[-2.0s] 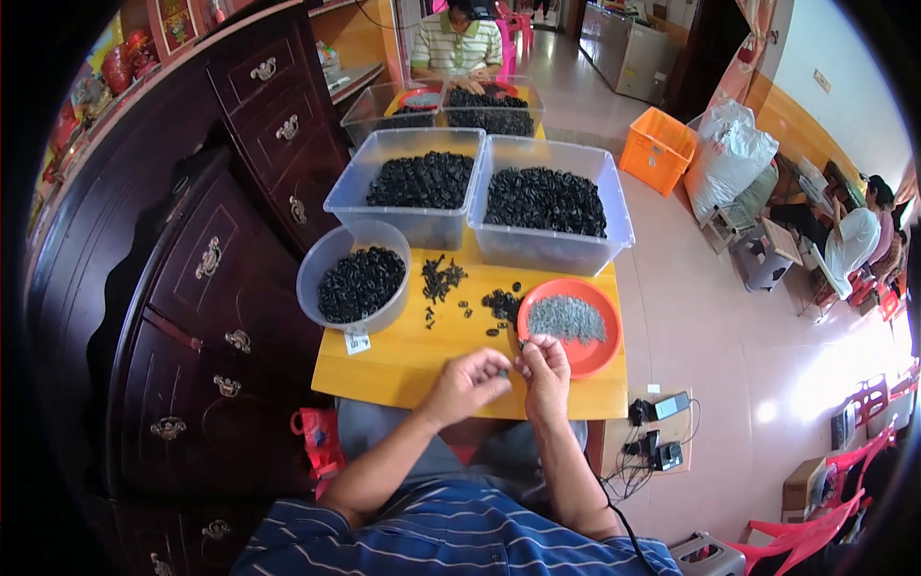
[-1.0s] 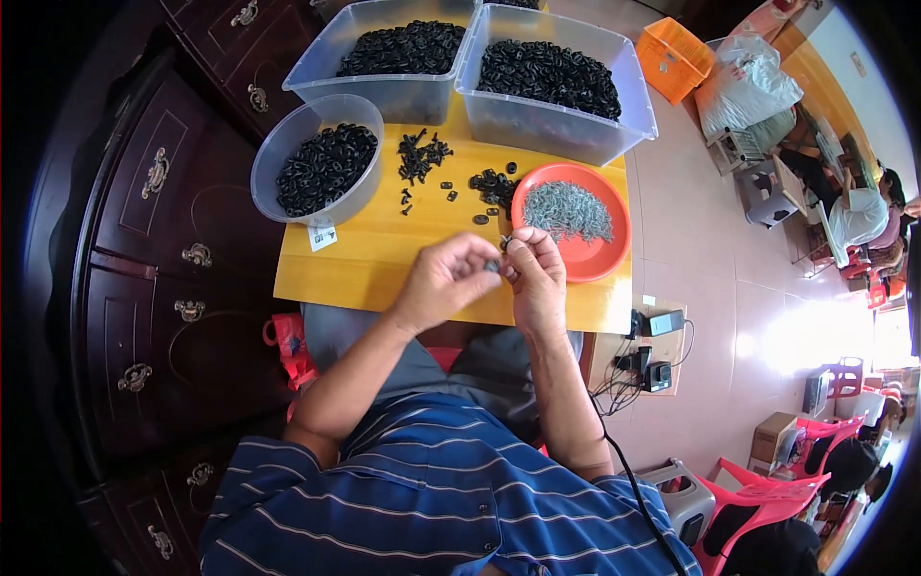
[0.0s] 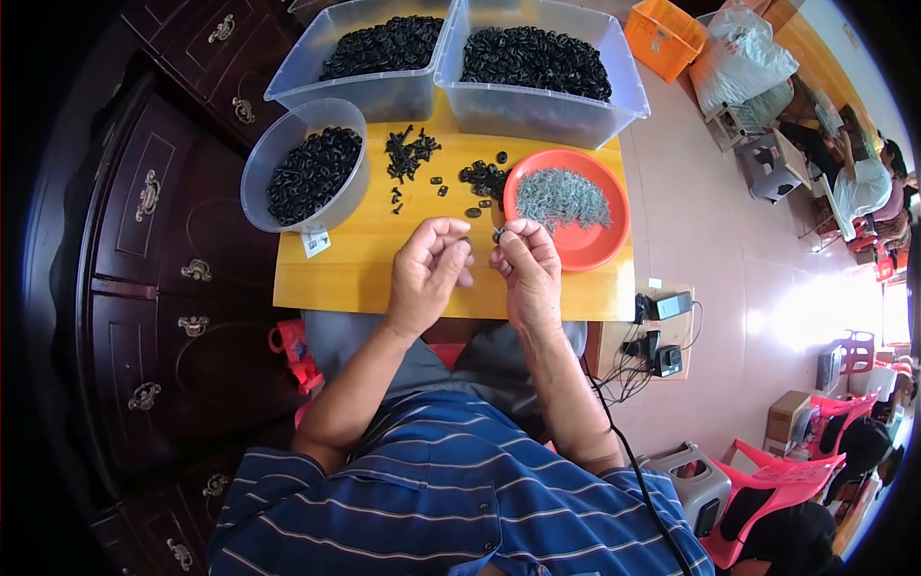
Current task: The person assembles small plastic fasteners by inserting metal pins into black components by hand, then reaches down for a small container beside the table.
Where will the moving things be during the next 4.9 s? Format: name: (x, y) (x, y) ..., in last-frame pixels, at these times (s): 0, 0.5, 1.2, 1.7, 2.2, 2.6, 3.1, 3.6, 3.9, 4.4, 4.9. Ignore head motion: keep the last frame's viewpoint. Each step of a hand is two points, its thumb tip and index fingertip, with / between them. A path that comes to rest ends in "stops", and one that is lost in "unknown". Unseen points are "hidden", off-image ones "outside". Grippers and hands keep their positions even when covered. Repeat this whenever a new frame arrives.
black oval fastener base: (498, 235) (482, 244) stops
black oval fastener cap: (467, 243) (457, 234) (470, 240) (475, 242) (481, 240) stops
left hand: (464, 247)/(469, 232) (458, 241)/(460, 227) (465, 246)/(467, 233) (483, 263)/(479, 228) (486, 256)/(487, 224) (488, 254)/(490, 223) (490, 255)/(494, 228) stops
right hand: (508, 235)/(511, 226) (488, 243)/(492, 233) (484, 247)/(486, 236) (493, 245)/(496, 235) (499, 242)/(500, 233) (502, 240)/(503, 228) stops

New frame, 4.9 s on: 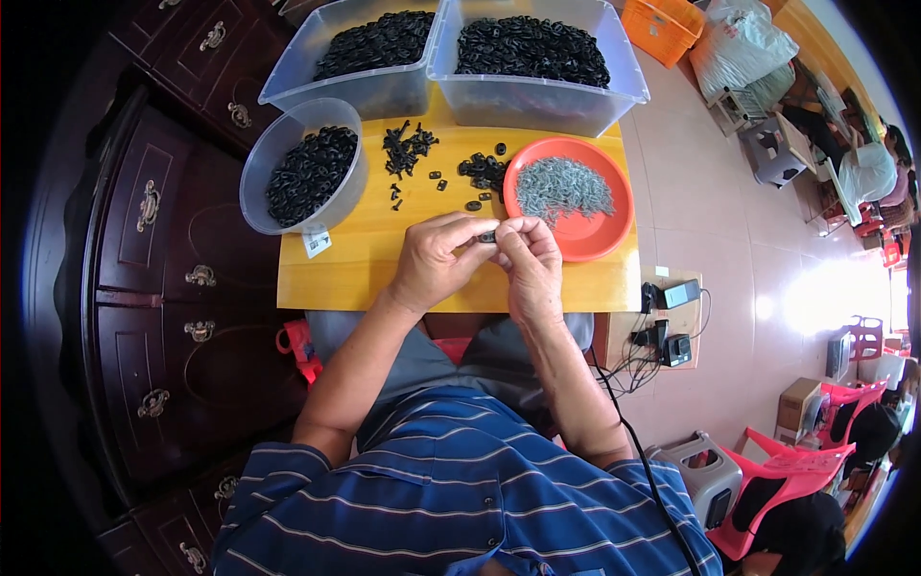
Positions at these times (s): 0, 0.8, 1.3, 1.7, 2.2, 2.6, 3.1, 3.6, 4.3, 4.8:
black oval fastener base: (442, 184) (442, 184) (442, 184) (440, 188) (483, 225) (492, 224) hidden hidden hidden hidden
left hand: (492, 245)/(497, 224) (379, 100)/(378, 62) (444, 191)/(442, 181) (437, 193)/(435, 188) (477, 223)/(471, 224) (483, 217)/(484, 222) (510, 237)/(520, 217) (520, 246)/(528, 226) (525, 248)/(525, 237) (522, 227)/(517, 218)
right hand: (504, 228)/(507, 227) (474, 254)/(474, 249) (460, 280)/(465, 275) (459, 277)/(463, 270) (481, 239)/(483, 231) (489, 233)/(494, 224) (454, 324)/(446, 317) (456, 332)/(445, 327) (456, 325)/(450, 319) (457, 322)/(449, 317)

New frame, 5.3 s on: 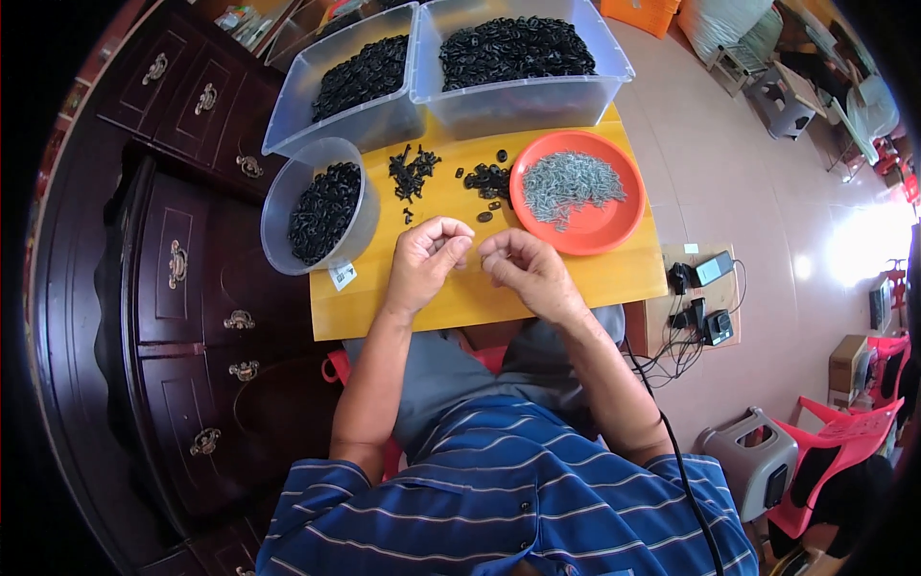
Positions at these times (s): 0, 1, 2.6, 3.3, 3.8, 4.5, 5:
black oval fastener base: hidden (493, 249) (513, 227) (515, 232) (507, 238) stops
black oval fastener cap: (484, 216) (484, 216) (500, 239) (488, 233) (487, 233) (496, 237) (502, 236)
small silver metal pin: (471, 239) (488, 248) hidden hidden hidden hidden hidden
left hand: (469, 240)/(469, 238) (479, 246)/(481, 222) (497, 236)/(505, 228) (493, 247)/(490, 222) (490, 248)/(490, 221) (495, 250)/(500, 227) (510, 253)/(511, 215)
right hand: (485, 265)/(481, 257) (497, 254)/(497, 240) (525, 229)/(523, 218) (522, 230)/(524, 217) (511, 242)/(513, 226) (509, 242)/(508, 232) (512, 235)/(505, 240)

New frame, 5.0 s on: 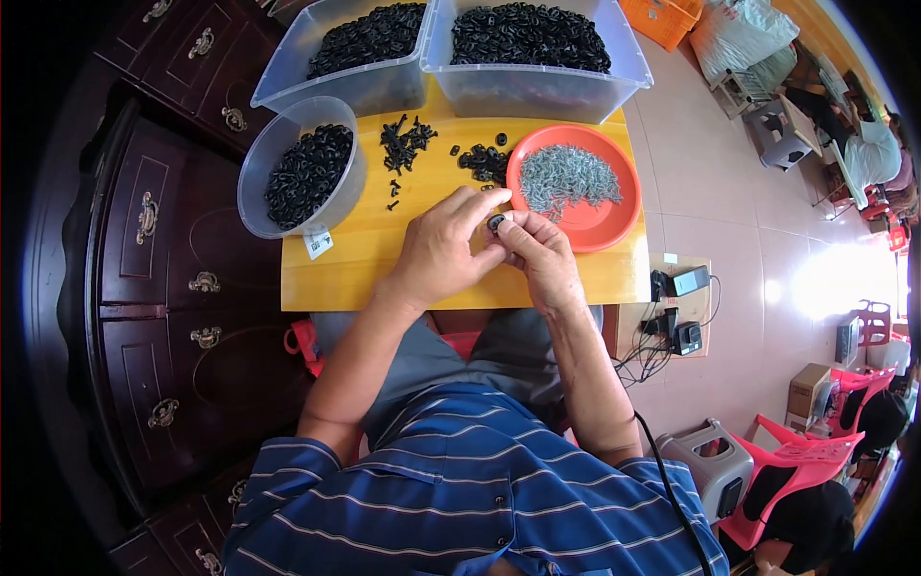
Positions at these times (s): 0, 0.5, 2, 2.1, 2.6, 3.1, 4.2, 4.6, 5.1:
black oval fastener base: (497, 223) (495, 229) (485, 232) (475, 233) hidden hidden hidden hidden hidden
black oval fastener cap: (495, 222) (494, 227) (484, 231) (473, 232) hidden hidden hidden hidden hidden
black oval fastener base: (486, 187) (486, 187) (486, 187) (486, 187) (486, 187) (486, 189) (494, 220) hidden hidden
left hand: (501, 240)/(508, 202) (500, 236)/(505, 208) (494, 245)/(494, 218) (483, 242)/(483, 224) (381, 108)/(380, 81) (485, 198)/(486, 187) (485, 224)/(484, 223) (473, 207)/(481, 204) (528, 237)/(540, 221)
right hand: (505, 222)/(496, 226) (513, 217)/(501, 228) (499, 224)/(490, 236) (491, 232)/(484, 242) (473, 251)/(472, 256) (470, 256)/(473, 256) (495, 222)/(493, 218) (464, 248)/(467, 250) (450, 306)/(449, 302)

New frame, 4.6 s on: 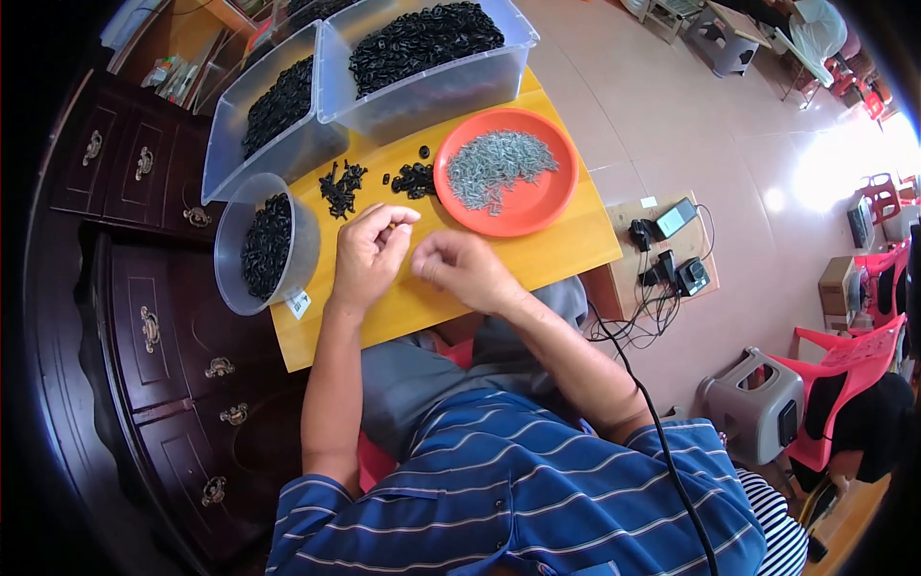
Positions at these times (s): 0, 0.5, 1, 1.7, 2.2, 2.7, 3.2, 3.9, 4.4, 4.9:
left hand: (406, 229)/(413, 223) (475, 236)/(481, 217) (477, 237)/(478, 218) (473, 238)/(468, 219) (466, 240)/(461, 225) (467, 228)/(461, 223) (477, 215)/(476, 216) (460, 225)/(467, 221) (460, 232)/(458, 227) (431, 248)/(426, 246)
right hand: (415, 268)/(420, 269) (423, 325)/(422, 321) (424, 320)/(424, 314) (424, 318)/(426, 313) (431, 309)/(432, 305) (441, 300)/(441, 295) (440, 302)/(441, 299) (452, 295)/(451, 289) (466, 290)/(466, 286) (449, 260)/(452, 263)

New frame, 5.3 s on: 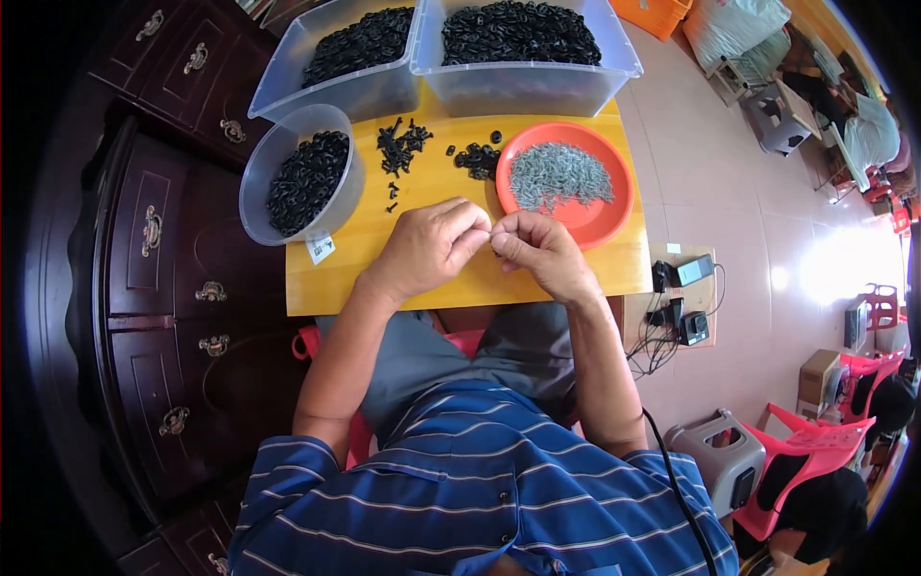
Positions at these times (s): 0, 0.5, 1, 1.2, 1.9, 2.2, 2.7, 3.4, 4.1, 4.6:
black oval fastener base: hidden (490, 250) (491, 226) (488, 225) (487, 225) (488, 225) (494, 222) stops
black oval fastener cap: hidden hidden hidden hidden hidden hidden hidden (456, 164) (457, 204) (480, 224)
left hand: (483, 234)/(479, 228) (476, 240)/(476, 234) (467, 228)/(465, 228) (469, 224)/(467, 225) (474, 228)/(472, 227) (477, 229)/(475, 227) (470, 212)/(470, 208) (459, 175)/(453, 161) (456, 207)/(456, 196) (476, 234)/(480, 211)
right hand: (496, 236)/(493, 242) (493, 237)/(489, 242) (498, 221)/(495, 213) (492, 229)/(492, 214) (490, 231)/(491, 217) (489, 232)/(491, 218) (497, 226)/(498, 214) (500, 222)/(501, 211) (500, 222)/(502, 212) (505, 216)/(503, 208)

